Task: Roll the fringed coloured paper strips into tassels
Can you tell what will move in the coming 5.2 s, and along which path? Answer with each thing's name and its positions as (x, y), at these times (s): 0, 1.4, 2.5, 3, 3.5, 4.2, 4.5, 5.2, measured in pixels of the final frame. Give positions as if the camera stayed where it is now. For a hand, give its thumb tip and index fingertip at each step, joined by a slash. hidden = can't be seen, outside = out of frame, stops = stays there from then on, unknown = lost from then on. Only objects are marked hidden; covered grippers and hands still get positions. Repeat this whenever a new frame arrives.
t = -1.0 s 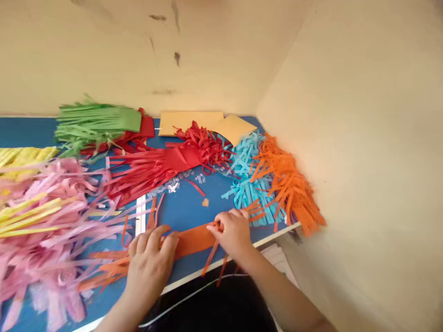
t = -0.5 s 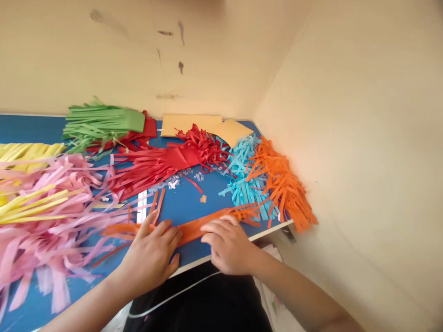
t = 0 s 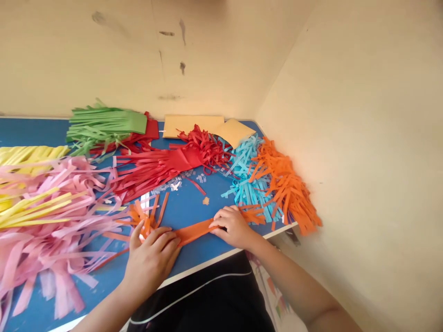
left hand: (179, 243)/(182, 241) (188, 236)/(189, 236) (176, 233)/(169, 241) (181, 235)/(188, 233) (189, 232)/(188, 230) (180, 236)/(185, 234) (173, 239)/(179, 236) (176, 232)/(188, 231)
right hand: (209, 230)/(210, 229) (199, 232)/(202, 232) (210, 221)/(216, 225) (200, 226)/(201, 230) (194, 226)/(198, 226) (199, 226)/(202, 227) (207, 225)/(212, 226) (211, 222)/(210, 223)

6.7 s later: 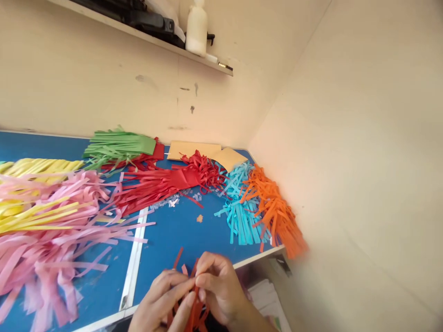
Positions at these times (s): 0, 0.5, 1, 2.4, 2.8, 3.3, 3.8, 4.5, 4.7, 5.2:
orange fringed paper strip: (195, 300) (187, 294) (180, 290) outside outside outside outside outside outside outside
white string: (186, 310) (186, 310) (186, 310) hidden hidden hidden (208, 310) (347, 290) (398, 302) (254, 314)
right hand: (194, 284)/(198, 279) (218, 191)/(214, 193) (225, 203)/(221, 203) (202, 289)/(203, 284) (200, 293)/(199, 297) (203, 295)/(202, 303) (225, 307)/(224, 301) (406, 297)/(401, 282) outside (262, 282)/(254, 290)

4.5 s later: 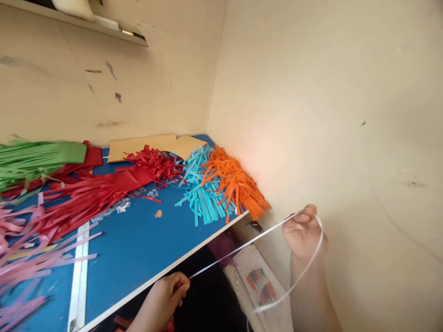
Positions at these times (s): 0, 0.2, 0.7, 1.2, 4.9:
orange fringed paper strip: (170, 321) (168, 320) (161, 319) outside hidden
white string: (267, 232) (284, 228) (201, 282) (168, 274) (228, 226)
left hand: (190, 281)/(187, 292) (180, 283)/(178, 296) (174, 281)/(174, 276) (150, 287)/(149, 282) unknown
right hand: (313, 221)/(314, 211) (353, 194)/(349, 197) (208, 253)/(203, 263) (171, 273)/(171, 295) (39, 286)/(45, 270)

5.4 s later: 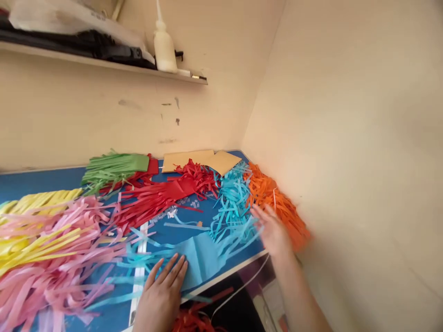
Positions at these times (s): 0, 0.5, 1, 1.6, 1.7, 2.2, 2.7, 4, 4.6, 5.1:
light blue fringed paper strip: (196, 258) (184, 255) (192, 250) (191, 252) (191, 252) (192, 247) (184, 248) (192, 241) (190, 237) (189, 245)
left hand: (174, 283)/(191, 263) (163, 283)/(172, 276) (187, 261)/(186, 262) (177, 246)/(175, 254) (178, 246)/(175, 254) (180, 249)/(185, 251) (182, 277)/(190, 270) (180, 240)/(173, 250) (186, 245)/(186, 243) (171, 255)/(177, 255)
right hand: (261, 216)/(262, 204) (201, 278)/(193, 257) (203, 250)/(205, 254) (203, 243)/(206, 246) (203, 243)/(206, 246) (204, 252)/(198, 246) (207, 254)/(199, 245) (204, 233)/(212, 236) (199, 236)/(201, 240) (203, 240)/(204, 243)

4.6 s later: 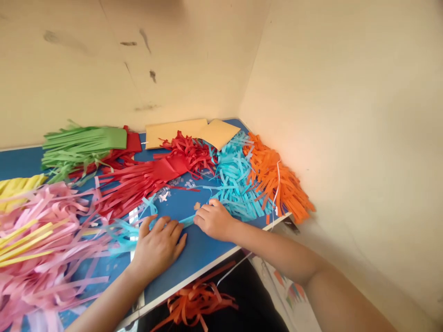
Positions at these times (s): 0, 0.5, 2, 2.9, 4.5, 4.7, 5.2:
light blue fringed paper strip: (187, 221) (187, 230) (186, 231) (192, 230) (155, 304) (154, 310) (176, 330)
left hand: (183, 232)/(183, 228) (168, 244)/(174, 242) (168, 245)/(175, 239) (178, 239)/(188, 233) (145, 280)/(160, 280) (146, 276)/(156, 277) (186, 278)/(191, 271)
right hand: (197, 220)/(199, 223) (202, 223)/(204, 225) (197, 222)/(198, 226) (199, 225)/(202, 226) (169, 197)/(167, 198) (172, 210)/(170, 213) (190, 267)/(191, 267)

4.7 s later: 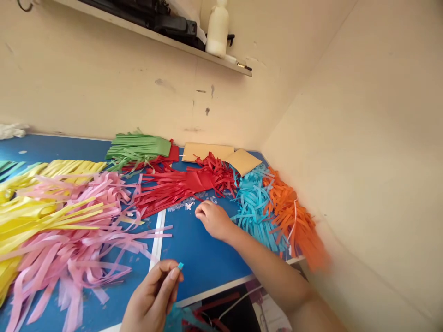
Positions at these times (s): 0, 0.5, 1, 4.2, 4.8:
light blue fringed paper strip: (177, 304) (196, 331) (205, 322) hidden outside
white string: (288, 244) (288, 244) (288, 244) (202, 297) (208, 288)
left hand: (179, 268)/(179, 275) (212, 282)/(212, 278) (218, 283)/(216, 281) unknown
right hand: (196, 217)/(193, 219) (214, 273)/(212, 274) (221, 279)/(219, 277) (205, 283)/(201, 298) (215, 285)/(213, 282)

